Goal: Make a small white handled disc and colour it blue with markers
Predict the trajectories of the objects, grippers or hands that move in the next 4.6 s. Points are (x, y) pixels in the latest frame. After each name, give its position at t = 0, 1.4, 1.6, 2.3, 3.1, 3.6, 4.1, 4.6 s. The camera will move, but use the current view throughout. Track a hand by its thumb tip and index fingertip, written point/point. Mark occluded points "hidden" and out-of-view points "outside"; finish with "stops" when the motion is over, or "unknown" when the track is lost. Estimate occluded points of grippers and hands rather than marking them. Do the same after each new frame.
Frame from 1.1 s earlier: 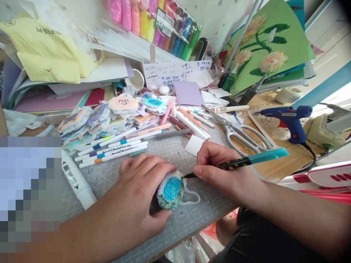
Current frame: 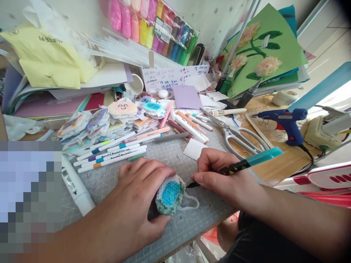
small blue-green disc with white loop handle: (171, 194) (170, 194) (170, 194) (170, 194) (170, 195) (170, 195) (165, 190) (166, 190)
black marker with teal cap: (236, 167) (235, 165) (234, 165) (231, 163) (231, 162) (229, 161) (238, 166) (236, 184)
left hand: (161, 209)/(176, 179) (161, 209)/(176, 180) (162, 208)/(177, 180) (161, 209)/(178, 180) (160, 208)/(178, 179) (161, 210)/(178, 179) (143, 207)/(179, 171) (158, 199)/(173, 179)
right hand: (195, 177)/(209, 179) (195, 171)/(208, 176) (195, 173)/(209, 176) (193, 172)/(206, 175) (194, 169)/(205, 173) (194, 170)/(206, 174) (198, 175)/(209, 174) (192, 193)/(203, 191)

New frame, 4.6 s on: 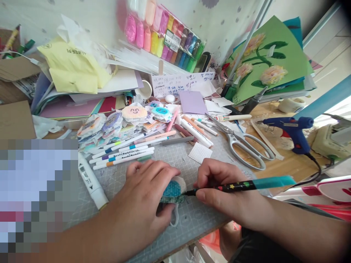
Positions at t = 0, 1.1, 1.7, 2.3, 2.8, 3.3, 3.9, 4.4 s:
black marker with teal cap: (239, 186) (236, 179) (237, 183) (239, 185) (240, 185) (239, 181) (238, 177) (236, 176)
right hand: (198, 193)/(208, 192) (195, 186)/(208, 188) (196, 186)/(208, 189) (197, 186)/(209, 189) (200, 186)/(211, 189) (200, 185)/(212, 187) (201, 185)/(214, 187) (199, 180)/(211, 183)

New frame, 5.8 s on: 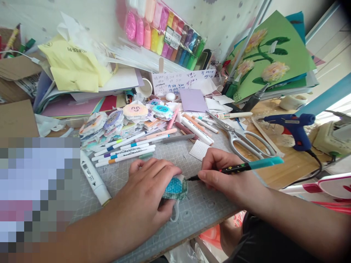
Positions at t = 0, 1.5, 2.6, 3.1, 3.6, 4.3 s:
black marker with teal cap: (236, 169) (236, 173) (236, 173) (234, 179) (235, 181) (236, 183)
left hand: (168, 194)/(181, 179) (167, 192)/(181, 178) (170, 198)/(176, 167) (168, 195)/(178, 169) (169, 197)/(178, 172) (169, 196)/(179, 174)
right hand: (199, 175)/(210, 178) (201, 180)/(213, 182) (198, 180)/(210, 181) (193, 183)/(206, 187) stops

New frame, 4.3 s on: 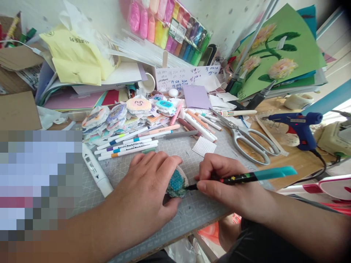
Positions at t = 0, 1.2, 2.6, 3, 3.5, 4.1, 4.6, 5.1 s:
black marker with teal cap: (241, 178) (242, 173) (241, 170) (242, 169) (241, 168) stops
right hand: (198, 179)/(211, 182) (202, 176)/(214, 180) (201, 171)/(213, 175) (200, 174)/(214, 178) (200, 172)/(213, 177) (203, 172)/(215, 176) stops

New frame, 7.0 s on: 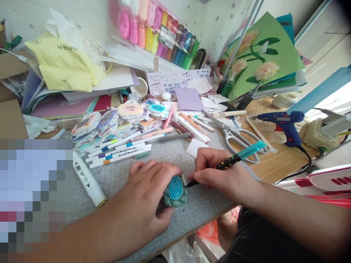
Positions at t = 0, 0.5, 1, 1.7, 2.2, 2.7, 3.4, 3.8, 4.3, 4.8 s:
small blue-green disc with white loop handle: (175, 191) (176, 190) (176, 190) (175, 189) (175, 189) (175, 189) (175, 189) (175, 193) (179, 195) (185, 196)
black marker with teal cap: (228, 163) (229, 162) (228, 161) (229, 160) (229, 163) (230, 163) (243, 162) hidden hidden (315, 169)
left hand: (163, 201)/(182, 180) (163, 200)/(181, 178) (165, 199)/(180, 178) (165, 200)/(180, 178) (166, 199)/(180, 178) (166, 199)/(181, 178) (162, 199)/(181, 173) (171, 225)/(177, 160) (172, 219)/(183, 171) (181, 229)/(175, 174)
right hand: (192, 172)/(205, 175) (195, 171)/(207, 174) (195, 169)/(206, 172) (196, 169)/(207, 171) (196, 172)/(208, 175) (195, 173)/(209, 175) (208, 171)/(220, 175) outside/(350, 151) outside/(344, 178) (256, 177)/(256, 179)

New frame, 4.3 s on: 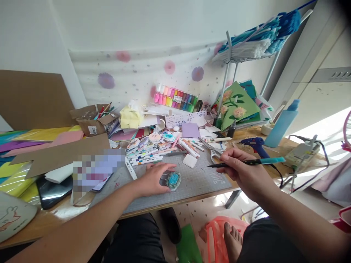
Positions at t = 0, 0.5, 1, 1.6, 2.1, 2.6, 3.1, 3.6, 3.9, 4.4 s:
black marker with teal cap: (248, 162) (221, 159) (189, 156) (191, 155) (189, 156) (187, 156) (186, 156) (187, 158) (187, 160) (188, 161)
left hand: (168, 190)/(177, 168) (171, 194)/(173, 170) (165, 184)/(172, 173) stops
right hand: (220, 155)/(224, 160) (200, 163)/(204, 166) (176, 163)/(182, 163) (178, 162)/(184, 163) (176, 163)/(183, 164) (173, 163)/(181, 164) (172, 165)/(178, 166) (173, 165)/(180, 166) (171, 168)/(178, 169) (171, 171)/(176, 171)

